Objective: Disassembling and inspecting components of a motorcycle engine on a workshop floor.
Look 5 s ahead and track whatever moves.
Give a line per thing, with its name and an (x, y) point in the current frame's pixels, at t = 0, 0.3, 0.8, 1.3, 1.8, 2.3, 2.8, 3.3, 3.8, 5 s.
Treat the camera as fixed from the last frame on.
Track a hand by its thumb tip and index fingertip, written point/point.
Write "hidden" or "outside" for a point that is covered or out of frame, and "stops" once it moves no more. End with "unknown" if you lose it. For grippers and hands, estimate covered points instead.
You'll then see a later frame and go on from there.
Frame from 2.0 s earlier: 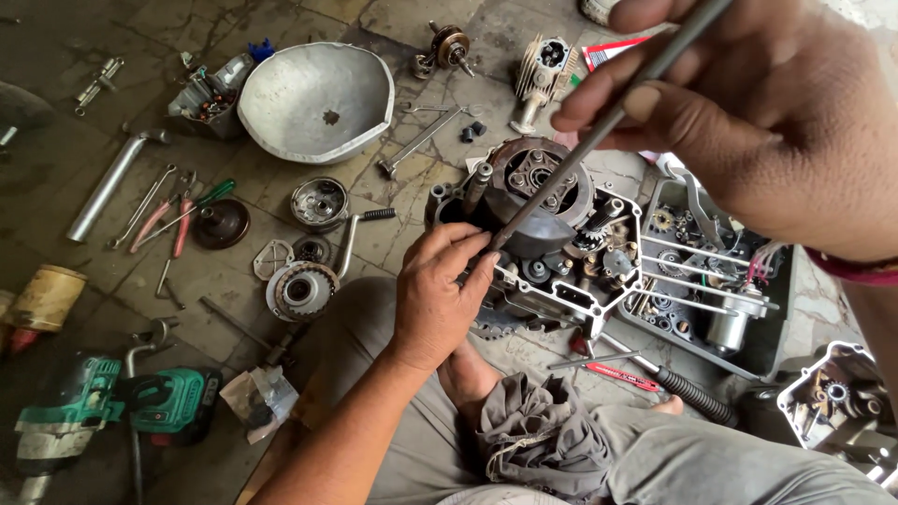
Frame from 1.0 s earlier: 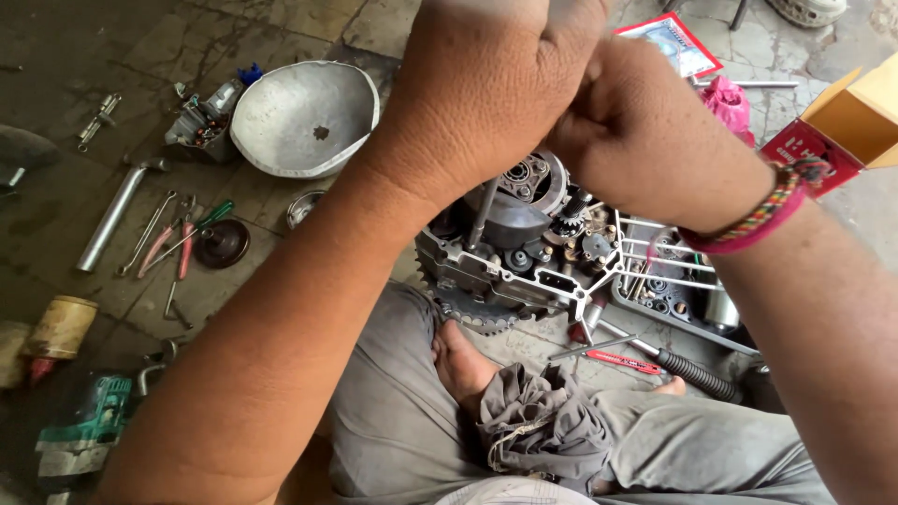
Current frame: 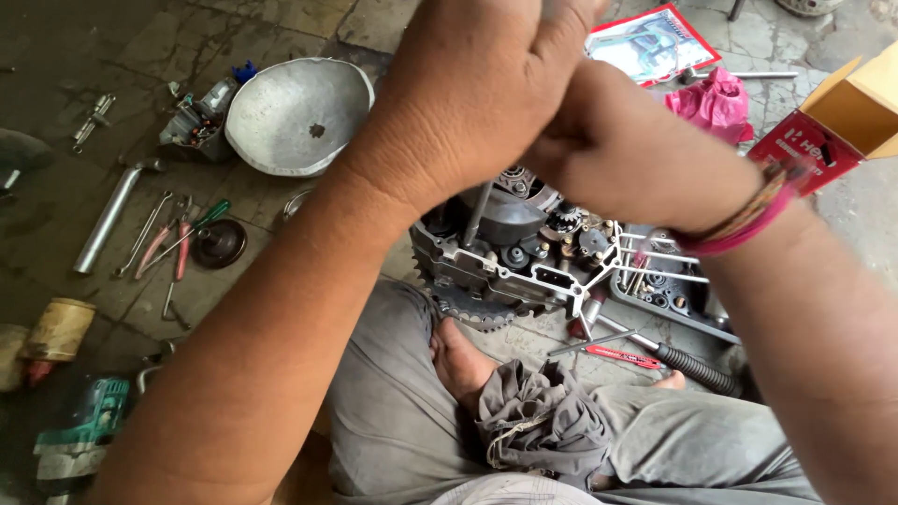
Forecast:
T-handle socket wrench: (505, 126) (504, 131) (507, 129) (510, 132) (519, 101) (623, 81) (655, 89) (655, 97) (649, 82) (645, 62)
left hand: outside/(562, 8) (590, 2)/(558, 12) (572, 5)/(546, 18) (578, 17)/(557, 19) (577, 27)/outside outside (741, 34)/outside (728, 29)/outside (722, 21)/outside (674, 56)/(683, 20)
right hand: (507, 135)/(500, 100) (506, 140)/(507, 109) (497, 155)/(496, 132) (500, 144)/(498, 115) (513, 153)/(505, 112) (628, 134)/(604, 91) (637, 157)/(627, 125) (614, 154)/(614, 141) (607, 167)/(614, 139) (623, 185)/(612, 142)

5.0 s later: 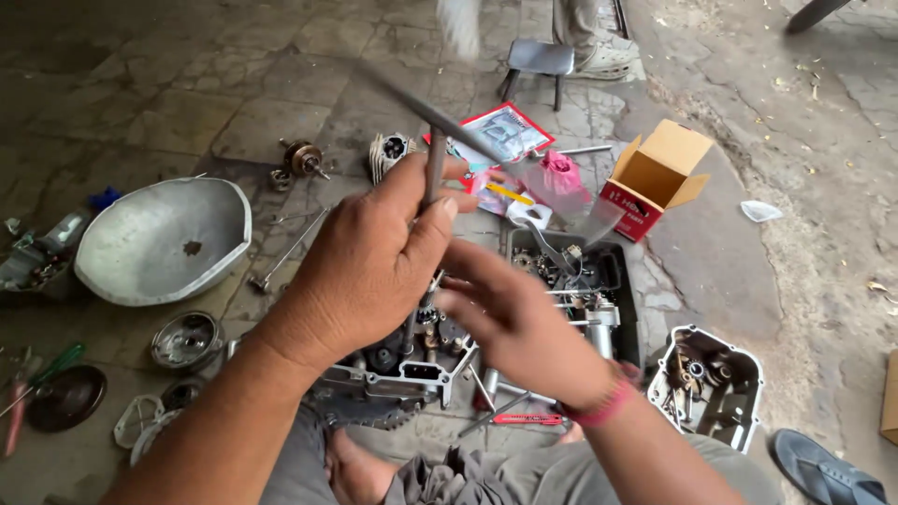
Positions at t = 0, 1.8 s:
T-handle socket wrench: (428, 203) (439, 228)
engine crankcase with clutch: (393, 344) (379, 323)
left hand: (445, 201)/(452, 169) (354, 384)/(284, 291)
right hand: (450, 293)/(439, 252) (419, 170)/(465, 165)

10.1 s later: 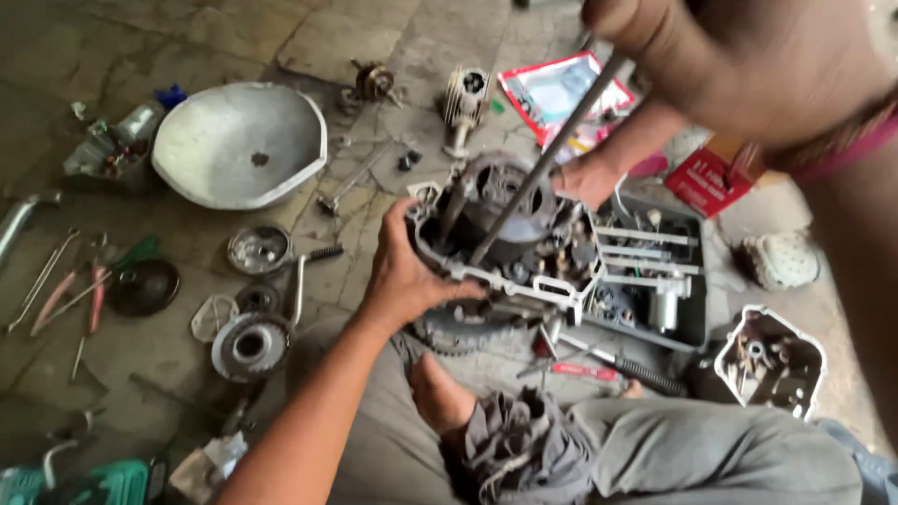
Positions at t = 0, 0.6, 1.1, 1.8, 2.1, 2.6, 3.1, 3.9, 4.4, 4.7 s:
T-handle socket wrench: (575, 119) (749, 398) (595, 337) (551, 351) stops
engine crankcase with clutch: (505, 245) (507, 252) (499, 253) (499, 253) (499, 253) (500, 251) (502, 245) (500, 244) (513, 237) (535, 239)
grey cloth rag: (528, 446) (528, 446) (566, 435) (593, 418) (523, 369) (520, 348) (499, 354) (497, 367) (494, 349) (530, 422)
left hand: (480, 291)/(413, 198) (478, 302)/(423, 205) (554, 460)/(543, 433) (492, 383)/(474, 372) (503, 370)/(493, 357) (480, 301)/(427, 242) (477, 300)/(429, 241) (467, 310)/(431, 240) (463, 314)/(427, 249) (533, 399)/(540, 386)
right hand: outside/(613, 13) (881, 430)/(872, 435) (635, 329)/(635, 330) (667, 414)/(671, 385) (538, 277)/(539, 260) (579, 306)/(573, 284) (508, 318)/(510, 304) (471, 301)/(483, 288) (494, 322)/(485, 284) (558, 456)/(543, 399)

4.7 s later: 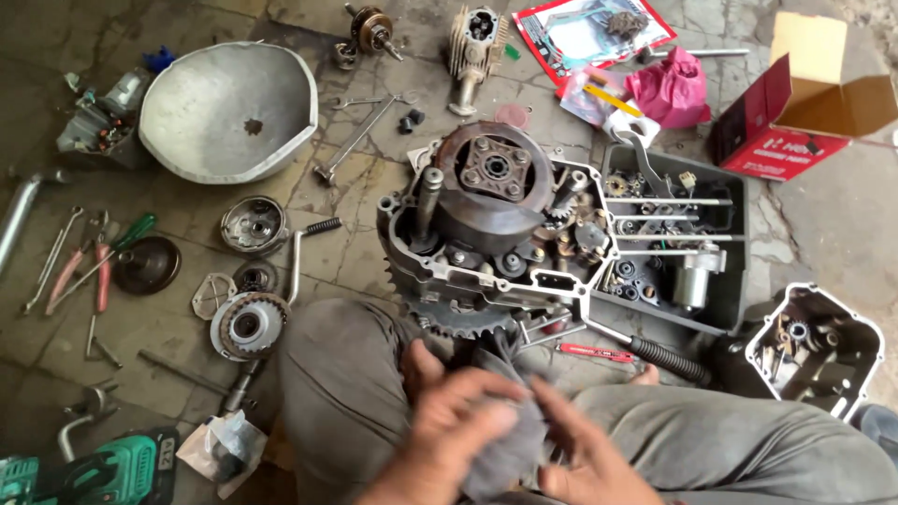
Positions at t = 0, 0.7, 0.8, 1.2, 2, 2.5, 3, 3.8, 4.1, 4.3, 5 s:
engine crankcase with clutch: (497, 227) (497, 227) (497, 227) (497, 227) (497, 227) (497, 227) (479, 235) (476, 236) (472, 242) (485, 234) (476, 245)
grey cloth rag: (502, 428) (506, 421) (504, 421) (509, 421) (530, 447) (515, 442) stops
left hand: (501, 409)/(513, 390) (518, 466)/(508, 441) (521, 459)/(517, 430) (549, 475)/(531, 454) (508, 473)/(500, 443) (366, 291)/(341, 272) (349, 247)/(369, 240) (346, 220)/(372, 221) (346, 193)/(364, 211) (332, 202)/(351, 216) (360, 255)/(353, 243)
right hand: (537, 459)/(529, 391) (521, 426)/(510, 419) (519, 436)/(536, 429) (537, 442)/(537, 394) (554, 472)/(523, 441) (642, 296)/(683, 193) (592, 251)/(608, 224) (556, 319)/(587, 288) (519, 371)/(562, 330) (501, 376)/(546, 335) (532, 361)/(523, 367)

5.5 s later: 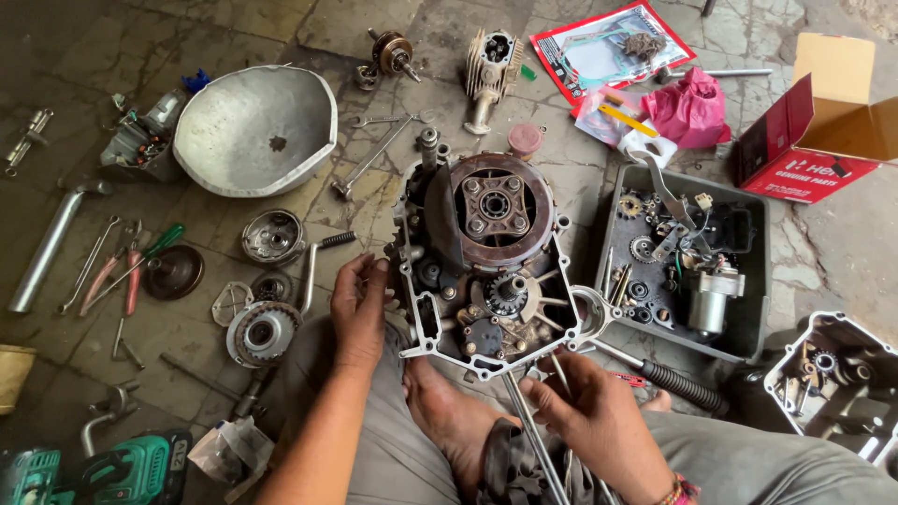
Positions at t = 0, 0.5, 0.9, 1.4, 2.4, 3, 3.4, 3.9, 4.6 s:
right hand: (529, 387)/(540, 376) (543, 417)/(544, 403) (524, 400)/(518, 395) (539, 409)/(534, 406) (527, 378)/(524, 389) (534, 385)/(527, 392) (526, 407)/(522, 404) (544, 398)/(541, 413) (544, 409)/(542, 415)

